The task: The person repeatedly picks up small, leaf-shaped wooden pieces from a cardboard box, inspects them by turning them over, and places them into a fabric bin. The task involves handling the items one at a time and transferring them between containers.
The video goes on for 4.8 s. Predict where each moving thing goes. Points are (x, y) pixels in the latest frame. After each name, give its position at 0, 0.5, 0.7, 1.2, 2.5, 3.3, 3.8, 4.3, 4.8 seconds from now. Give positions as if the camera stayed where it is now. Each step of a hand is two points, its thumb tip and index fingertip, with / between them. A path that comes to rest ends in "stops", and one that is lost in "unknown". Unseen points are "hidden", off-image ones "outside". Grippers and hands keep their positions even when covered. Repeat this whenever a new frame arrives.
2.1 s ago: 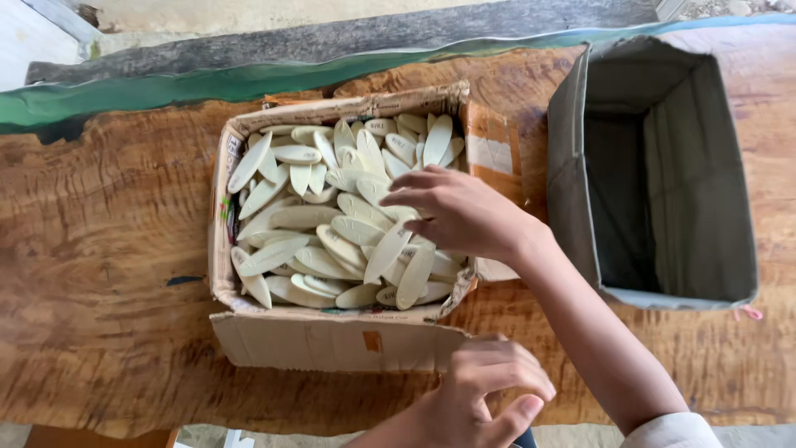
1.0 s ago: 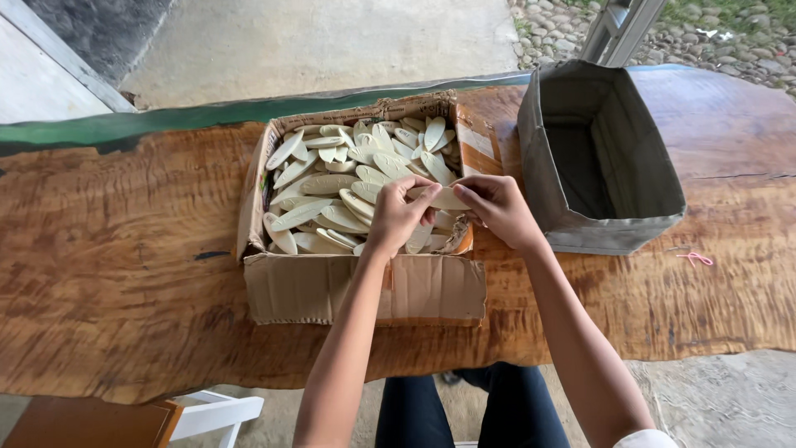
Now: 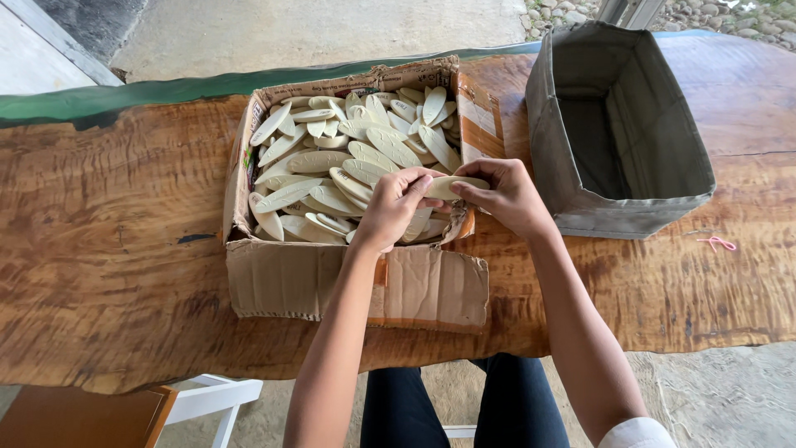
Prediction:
leaf-shaped wooden piece: (453, 188) (455, 188) (454, 178) (445, 177) (445, 172) (441, 194) (445, 192) (443, 198) (444, 199)
left hand: (430, 177)/(446, 176) (432, 178)/(447, 175) (429, 175)/(439, 169) (436, 183)/(434, 159) (433, 184)/(441, 174) (441, 191)/(450, 181) (439, 189)/(443, 168) (429, 176)/(436, 173) (430, 178)/(437, 173)
right hand: (452, 190)/(452, 180) (450, 185)/(448, 182) (462, 187)/(455, 176) (463, 187)/(458, 165) (469, 176)/(458, 164) (459, 192)/(458, 190) (456, 195)/(453, 196) (454, 204)/(453, 203) (454, 202)/(454, 204)

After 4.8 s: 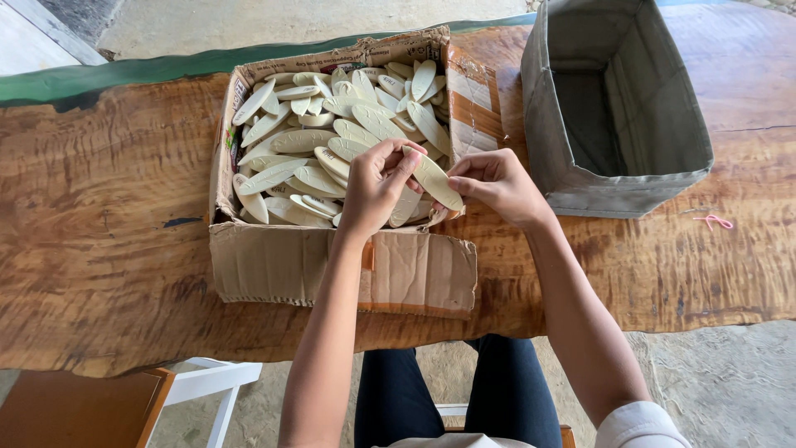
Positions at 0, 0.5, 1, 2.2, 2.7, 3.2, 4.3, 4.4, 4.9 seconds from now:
leaf-shaped wooden piece: (434, 179) (434, 181) (438, 185) (436, 193) (438, 189) (439, 182) (582, 85) (584, 76) (570, 104)
left hand: (417, 156)/(425, 152) (418, 158)/(427, 154) (424, 159)/(430, 157) (429, 164)/(433, 162) (423, 159)/(426, 159) (421, 159)/(422, 157) (436, 182)/(439, 185) (440, 180)/(442, 184) (442, 177)/(443, 179)
right hand: (444, 182)/(444, 184) (445, 187)/(444, 187) (445, 180)/(441, 184) (437, 188)/(439, 193) (433, 176)/(435, 182) (458, 203)/(449, 185) (615, 83)/(600, 82) (613, 77)/(607, 79) (575, 96)/(580, 98)

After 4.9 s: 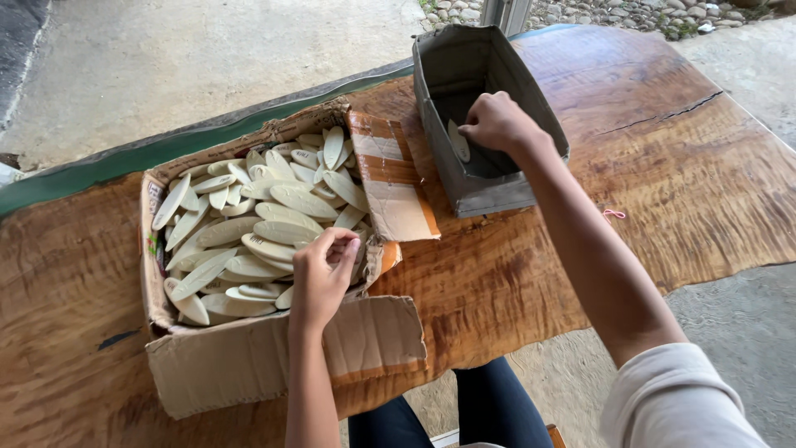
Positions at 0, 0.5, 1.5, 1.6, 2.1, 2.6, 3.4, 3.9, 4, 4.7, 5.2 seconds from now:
leaf-shaped wooden piece: (346, 190) (346, 190) (305, 193) (299, 227) (309, 247) (322, 225) (321, 238) (319, 245) stops
left hand: (355, 239)/(358, 241) (318, 252)/(323, 251) (289, 235)/(286, 229) (284, 235)/(280, 219) (293, 243)/(298, 239) (310, 232)/(314, 232) (310, 256)/(313, 225) (310, 252)/(315, 234) stops
right hand: (461, 134)/(467, 134) (494, 232)/(497, 214) (305, 218)/(303, 197) (296, 235)/(299, 235) (303, 245)/(311, 256) (330, 223)/(323, 216) (341, 234)/(339, 213) (344, 231)/(338, 223) (344, 232)/(339, 223) (338, 253)/(335, 232) (328, 246)/(327, 238)

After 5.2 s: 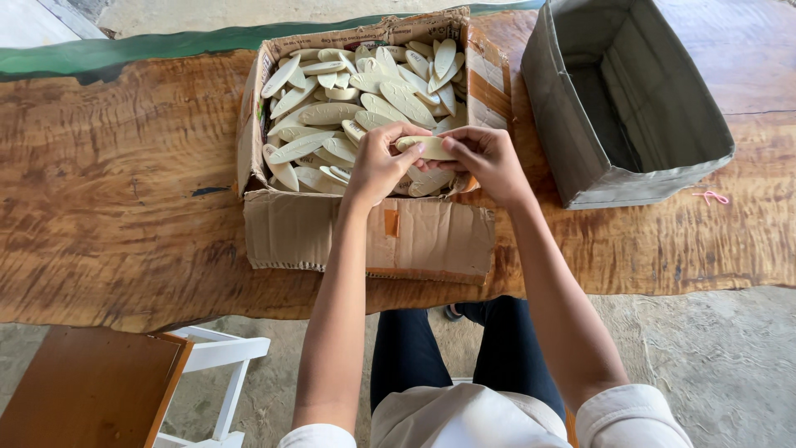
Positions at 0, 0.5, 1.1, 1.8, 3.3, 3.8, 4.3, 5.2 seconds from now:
leaf-shaped wooden piece: (430, 147) (431, 147) (435, 149) (615, 49) hidden hidden hidden hidden
left hand: (423, 148)/(430, 135) (425, 146)/(430, 133) (420, 138)/(428, 136) (438, 138)/(438, 149) (440, 141)/(439, 149) (398, 118)/(400, 126) (393, 122)/(396, 127) (421, 141)/(415, 115)
right hand: (441, 144)/(438, 140) (440, 139)/(437, 137) (442, 140)/(437, 141) (647, 45)/(637, 43) (577, 120)/(574, 126) (533, 40)/(531, 67) (433, 144)/(435, 137) (440, 145)/(434, 140)

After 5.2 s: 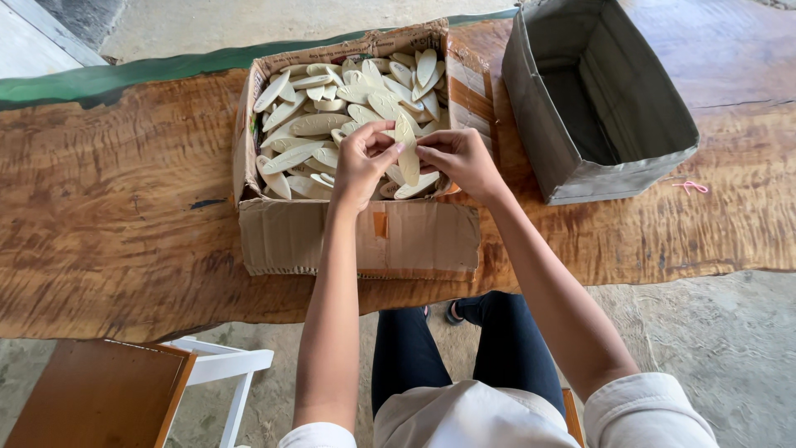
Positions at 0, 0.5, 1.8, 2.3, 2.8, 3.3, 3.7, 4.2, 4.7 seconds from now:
right hand: (420, 149)/(415, 145) (418, 149)/(415, 149) (414, 155)/(415, 157) (413, 166)/(409, 157) stops

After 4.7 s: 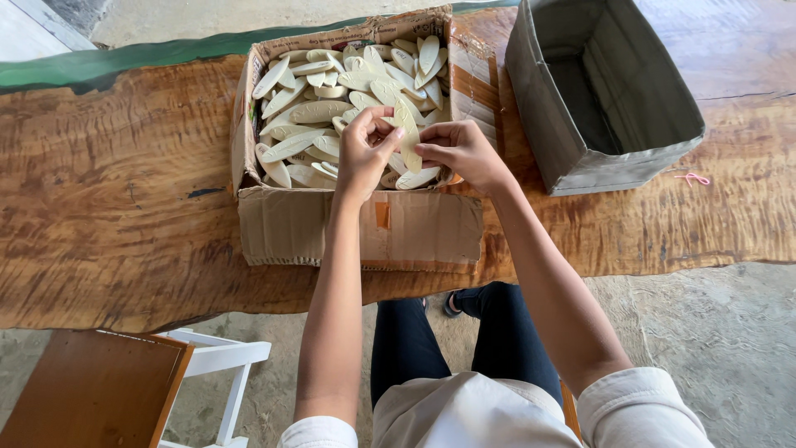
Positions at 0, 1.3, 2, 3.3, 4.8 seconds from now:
leaf-shaped wooden piece: (408, 137) (406, 146) (416, 137) (552, 95) hidden
leaf-shaped wooden piece: (389, 95) (389, 95) (389, 95) (389, 95) (385, 116)
left hand: (400, 130)/(395, 111) (392, 121)/(398, 135) (403, 129)/(410, 124) (431, 129)/(434, 132) (343, 121)/(334, 108)
right hand: (417, 152)/(414, 144) (410, 139)/(409, 153) (438, 137)/(423, 112) (553, 76)/(565, 82) (402, 128)/(404, 131)

